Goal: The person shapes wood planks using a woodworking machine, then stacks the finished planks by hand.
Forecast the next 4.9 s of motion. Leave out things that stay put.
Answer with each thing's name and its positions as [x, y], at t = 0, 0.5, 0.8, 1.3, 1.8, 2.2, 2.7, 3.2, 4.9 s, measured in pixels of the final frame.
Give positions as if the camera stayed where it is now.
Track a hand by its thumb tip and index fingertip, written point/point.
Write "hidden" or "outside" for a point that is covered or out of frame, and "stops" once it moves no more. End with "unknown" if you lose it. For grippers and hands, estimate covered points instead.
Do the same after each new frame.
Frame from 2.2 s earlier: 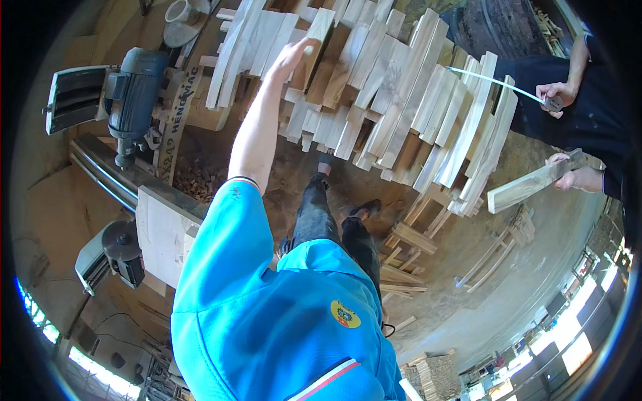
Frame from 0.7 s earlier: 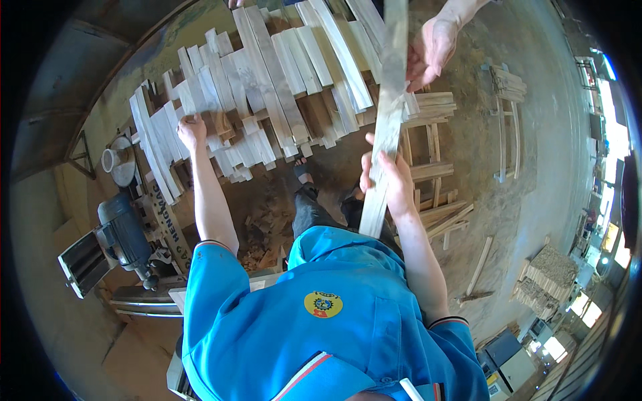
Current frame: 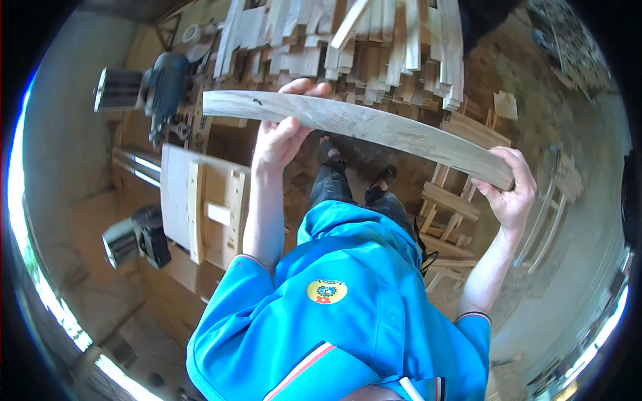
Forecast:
curved wood plank with dark knot: [361, 122] [288, 199] [237, 257] [195, 267] [144, 206] [183, 218] [196, 207] [189, 201] [153, 235]
left hand: [285, 116]/[297, 80] [179, 280]/[189, 251] [190, 339]/[183, 315] [187, 327]/[175, 322] [203, 275]/[197, 271] [189, 266]/[192, 261] [204, 251]/[206, 248] [214, 256]/[215, 252] [244, 284]/[244, 283]
right hand: [473, 179]/[497, 149] [417, 163]/[440, 121] [300, 192]/[296, 159] [191, 190]/[184, 184] [144, 233]/[143, 225] [190, 221]/[183, 213] [209, 234]/[192, 215] [202, 223]/[182, 212] [157, 235]/[155, 231]

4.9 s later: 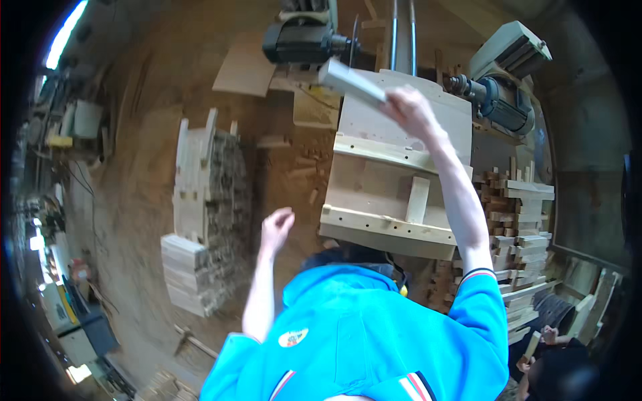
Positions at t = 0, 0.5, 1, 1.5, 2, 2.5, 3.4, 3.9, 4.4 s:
curved wood plank with dark knot: [386, 100] [391, 217] [314, 198] [340, 207] [338, 198] [341, 195] [331, 200] [328, 201] [320, 204]
curved wood plank: hidden hidden hidden hidden [516, 352] [514, 357] [528, 305] [413, 183] [322, 187]
left hand: [292, 222]/[289, 216] [311, 211]/[303, 185] [273, 201]/[279, 184] [294, 201]/[303, 190] [286, 203]/[296, 187] [286, 202]/[295, 186] [289, 203]/[298, 189] [296, 202]/[306, 192] [296, 209]/[304, 193]
right hand: [385, 106]/[387, 99] [462, 210]/[428, 202] [335, 233]/[342, 198] [352, 237]/[364, 203] [512, 331]/[506, 331] [513, 367]/[519, 353] [462, 320]/[476, 307] [440, 273]/[453, 248] [360, 206]/[358, 187]

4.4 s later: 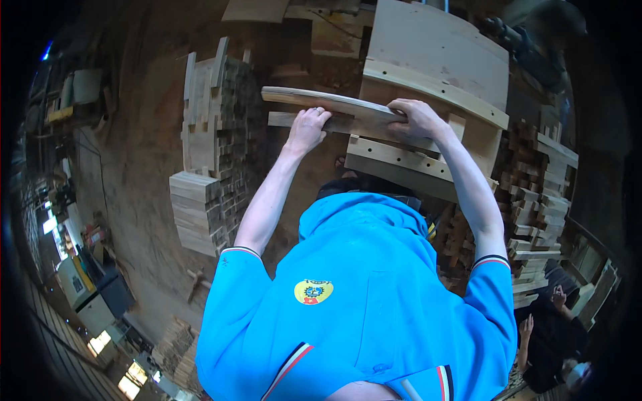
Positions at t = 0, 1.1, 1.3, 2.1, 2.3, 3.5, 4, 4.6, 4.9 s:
curved wood plank with dark knot: [346, 126] [351, 128] [352, 124] [363, 90] [371, 48] outside [416, 36] [411, 120] [227, 151]
curved wood plank: [351, 106] [354, 115] [355, 111] [367, 77] [373, 37] outside [419, 24] [415, 106] [224, 133]
wooden sliding saw jig: [433, 98] [433, 98] [433, 98] [439, 67] [438, 32] outside [429, 15] [447, 141] [447, 141]
short wood offcut: hidden hidden hidden hidden hidden outside [259, 79] [285, 224] [269, 232]
short wood offcut: hidden hidden hidden hidden hidden outside [279, 90] [294, 221] [264, 238]
left hand: [320, 132]/[329, 115] [272, 111]/[267, 111] [269, 109]/[265, 109] [289, 91]/[276, 70] [301, 53]/[314, 25] outside [272, 127]/[234, 101] [309, 242]/[287, 239] [287, 247]/[268, 248]
right hand: [393, 129]/[390, 109] [400, 135]/[402, 115] [395, 162]/[408, 114] [409, 131]/[414, 84] [414, 87]/[418, 44] [416, 3]/outside [415, 36]/[414, 16] [411, 124]/[409, 111] [241, 157]/[227, 140]

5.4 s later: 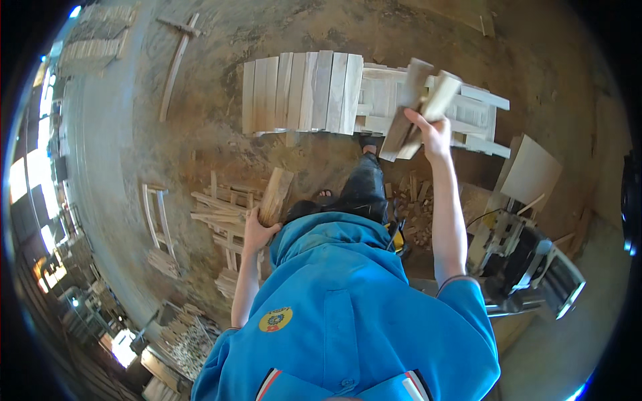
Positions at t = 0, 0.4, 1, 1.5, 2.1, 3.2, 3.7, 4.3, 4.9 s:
curved wood plank with dark knot: [404, 110] [367, 99] [372, 104] [359, 91] hidden hidden hidden hidden hidden
curved wood plank: [429, 113] [383, 95] [381, 104] [370, 92] hidden hidden hidden hidden hidden
short wood offcut: [279, 198] [294, 222] [307, 243] [302, 262] [229, 275] [285, 383] [337, 386] [331, 391] outside
short wood offcut: [269, 195] [284, 222] [297, 246] [298, 267] [226, 269] [280, 378] [233, 313] hidden hidden
left hand: [280, 225]/[259, 206] [300, 248]/[278, 236] [321, 256]/[299, 252] [319, 270]/[307, 274] [243, 270]/[247, 275] [301, 383]/[302, 379] [334, 384]/[335, 380] [331, 391]/[331, 388] outside
right hand: [405, 114]/[410, 110] [369, 95]/[379, 98] [388, 88]/[391, 91] [347, 80]/[345, 89] [218, 229]/[227, 225] [286, 382]/[286, 378] [238, 317]/[237, 313] [239, 308]/[235, 302] [255, 316]/[250, 310]

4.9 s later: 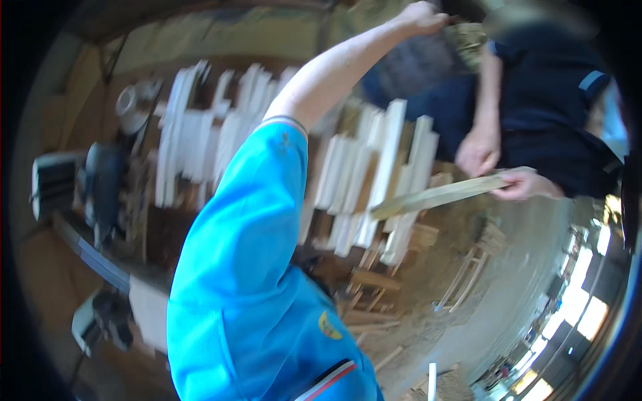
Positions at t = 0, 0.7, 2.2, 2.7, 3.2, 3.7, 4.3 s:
short wood offcut: hidden [329, 245] [234, 151] hidden hidden hidden hidden
bundle of curved wood planks: [376, 280] [376, 280] [376, 280] [376, 280] [376, 280] [376, 280] [364, 269]
left hand: [450, 25]/[443, 24] [329, 268]/[315, 241] [230, 147]/[229, 141] [219, 164]/[206, 155] [292, 270]/[289, 257] [328, 283]/[330, 272] [363, 271]/[374, 262]
right hand: [362, 310]/[367, 310] [341, 244]/[327, 237] [362, 316]/[360, 315] [344, 323]/[340, 321] [308, 347]/[304, 344] [328, 346]/[323, 343] [316, 329]/[324, 331]

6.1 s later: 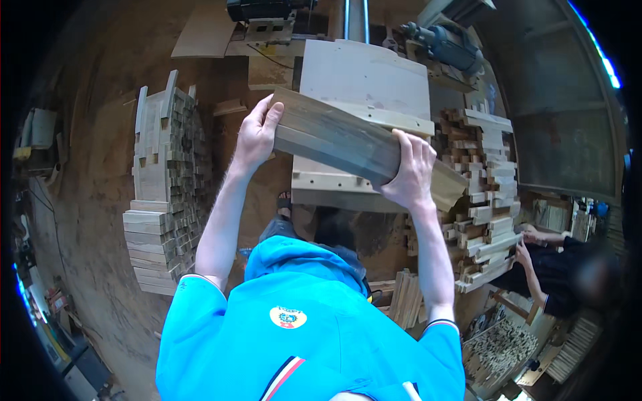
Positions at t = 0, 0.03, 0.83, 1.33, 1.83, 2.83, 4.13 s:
wooden sliding saw jig: [365, 115] [365, 115] [365, 115] [365, 115] [362, 77] [362, 21] [357, 107]
bundle of curved wood planks: [363, 143] [364, 130] [364, 92] [367, 89] [364, 47] outside [371, 8]
left hand: [282, 108]/[279, 98] [282, 98]/[281, 90] [286, 92]/[283, 93] [303, 124]/[299, 121] [356, 137]/[348, 130] [356, 50]/[348, 47] [310, 88]/[294, 42]
right hand: [381, 176]/[397, 132] [383, 163]/[396, 119] [359, 104]/[367, 79] [347, 127]/[354, 78] [348, 84]/[354, 42] [346, 21]/outside [337, 65]/[341, 14]

